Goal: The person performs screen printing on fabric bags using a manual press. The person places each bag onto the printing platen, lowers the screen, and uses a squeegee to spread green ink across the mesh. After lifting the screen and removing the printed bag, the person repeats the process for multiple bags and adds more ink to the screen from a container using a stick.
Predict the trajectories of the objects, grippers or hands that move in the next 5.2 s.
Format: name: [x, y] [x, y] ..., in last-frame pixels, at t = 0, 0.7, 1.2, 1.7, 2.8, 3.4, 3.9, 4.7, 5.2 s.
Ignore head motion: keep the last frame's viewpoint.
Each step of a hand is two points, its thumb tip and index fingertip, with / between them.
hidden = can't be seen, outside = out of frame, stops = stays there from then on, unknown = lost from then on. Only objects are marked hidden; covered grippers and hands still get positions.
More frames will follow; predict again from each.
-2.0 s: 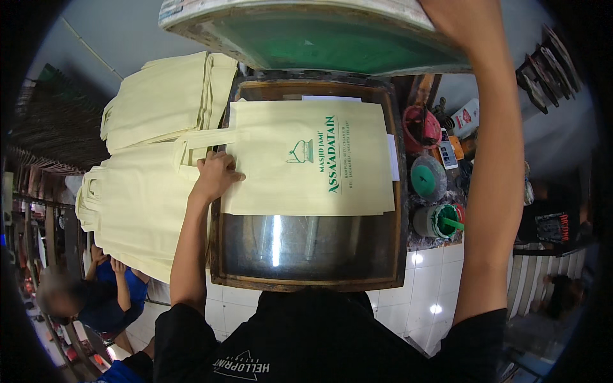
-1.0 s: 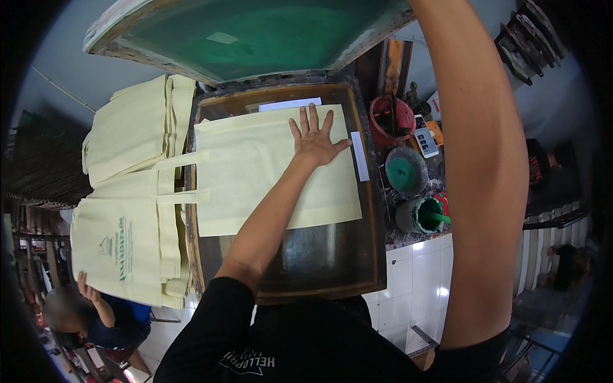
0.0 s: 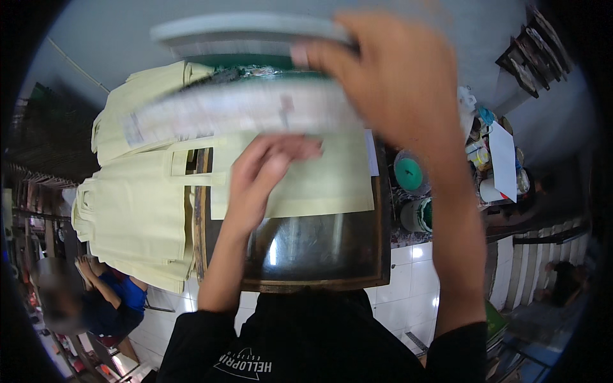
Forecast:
green mesh printing screen frame: [249, 96] [295, 154] [296, 157] [296, 157] [286, 146] [269, 31] [295, 15] [301, 14] [306, 19]
metal squeegee: [254, 36] [281, 175] [279, 81] [279, 118] [275, 207] hidden hidden hidden hidden
cream fabric tote bag: [292, 172] [292, 172] [292, 172] [292, 172] hidden [283, 156] [124, 215] [65, 266] [65, 266]
cream fabric tote bag: hidden hidden hidden hidden hidden hidden hidden [147, 210] [221, 176]
left hand: [287, 158]/[298, 133] [287, 252]/[294, 249] [287, 254]/[303, 253] [263, 121]/[257, 114] [243, 237]/[168, 192] [219, 170]/[205, 169] [71, 204]/[62, 204] [157, 179]/[153, 166] [240, 115]/[242, 100]
right hand: [305, 60]/[341, 50] [301, 179]/[321, 167] [290, 88]/[311, 78] [290, 126]/[315, 113] [329, 210]/[329, 195] outside outside outside outside

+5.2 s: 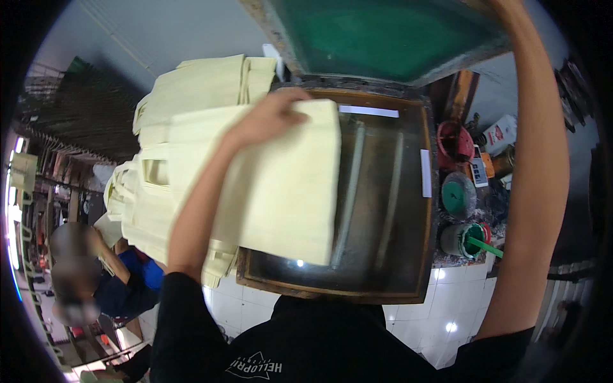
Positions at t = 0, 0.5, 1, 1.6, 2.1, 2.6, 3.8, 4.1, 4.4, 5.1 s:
green mesh printing screen frame: [378, 36] [354, 36] [353, 34] [350, 35] [350, 37] [348, 162] [347, 168] [347, 168] [347, 168] [343, 150]
metal squeegee: hidden hidden hidden hidden hidden [352, 190] [336, 109] [337, 141] [333, 201] [333, 197]
cream fabric tote bag: [268, 180] [327, 178] [330, 176] [332, 176] [333, 174] [263, 157] [263, 157] [263, 157] [263, 157] [311, 167]
left hand: [301, 122]/[302, 107] [383, 140]/[385, 116] [397, 130]/[397, 112] [411, 163]/[399, 128] [412, 158]/[397, 122] [333, 251]/[340, 253] [321, 137]/[318, 121] [317, 143]/[315, 134] [310, 204]/[309, 194] [290, 239]/[191, 202]
right hand: outside outside outside outside outside [378, 207]/[403, 203] [342, 118]/[370, 110] [346, 151]/[373, 141] [344, 209]/[372, 200] [402, 207]/[404, 195]

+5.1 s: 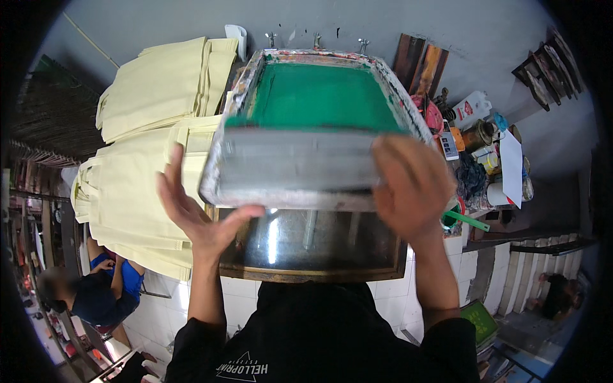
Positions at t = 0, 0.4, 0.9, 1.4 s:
green mesh printing screen frame: [316, 115] [316, 27] [330, 18] [329, 14]
cream fabric tote bag: [283, 138] [312, 144] [173, 168] [178, 159]
left hand: [261, 210]/[156, 171] [245, 164]/[227, 149] [135, 135]/[114, 125] [361, 109]/[363, 91]
right hand: [380, 171]/[382, 156] outside outside outside

